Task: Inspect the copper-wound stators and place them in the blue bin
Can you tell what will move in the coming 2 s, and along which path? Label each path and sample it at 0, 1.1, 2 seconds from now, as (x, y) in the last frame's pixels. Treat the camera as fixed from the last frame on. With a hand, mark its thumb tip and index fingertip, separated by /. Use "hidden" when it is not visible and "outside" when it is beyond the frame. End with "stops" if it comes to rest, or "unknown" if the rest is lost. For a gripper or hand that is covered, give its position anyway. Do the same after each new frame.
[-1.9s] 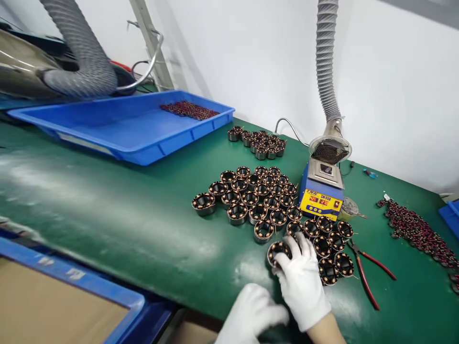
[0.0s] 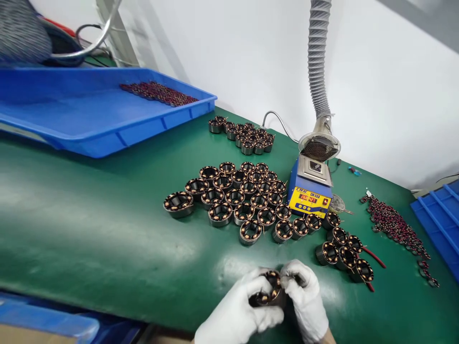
copper-wound stator: (269, 290) (273, 282) (279, 284)
left hand: (279, 302)/(273, 305) (273, 267)/(275, 252) (271, 289)/(269, 253)
right hand: (281, 275)/(283, 280) (283, 279)/(269, 271) (291, 267)/(266, 271)

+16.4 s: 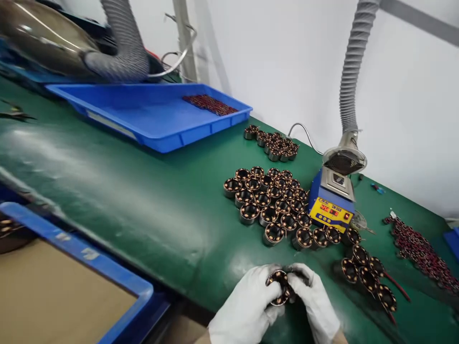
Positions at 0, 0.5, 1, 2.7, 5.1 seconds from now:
copper-wound stator: (278, 288) (285, 305) (288, 297) (277, 299) (277, 306)
left hand: (275, 314)/(284, 300) (286, 316)/(293, 294) (289, 281)/(293, 281) (280, 264)/(277, 251) (281, 274)/(280, 273)
right hand: (285, 278)/(286, 272) (315, 289)/(303, 275) (297, 291)/(276, 286) unknown

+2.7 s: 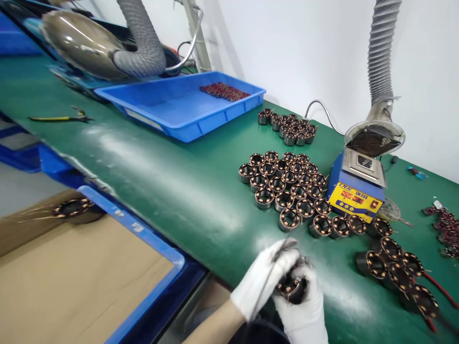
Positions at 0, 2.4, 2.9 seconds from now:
left hand: (294, 251)/(292, 237) (295, 261)/(294, 259) (305, 267)/(304, 260)

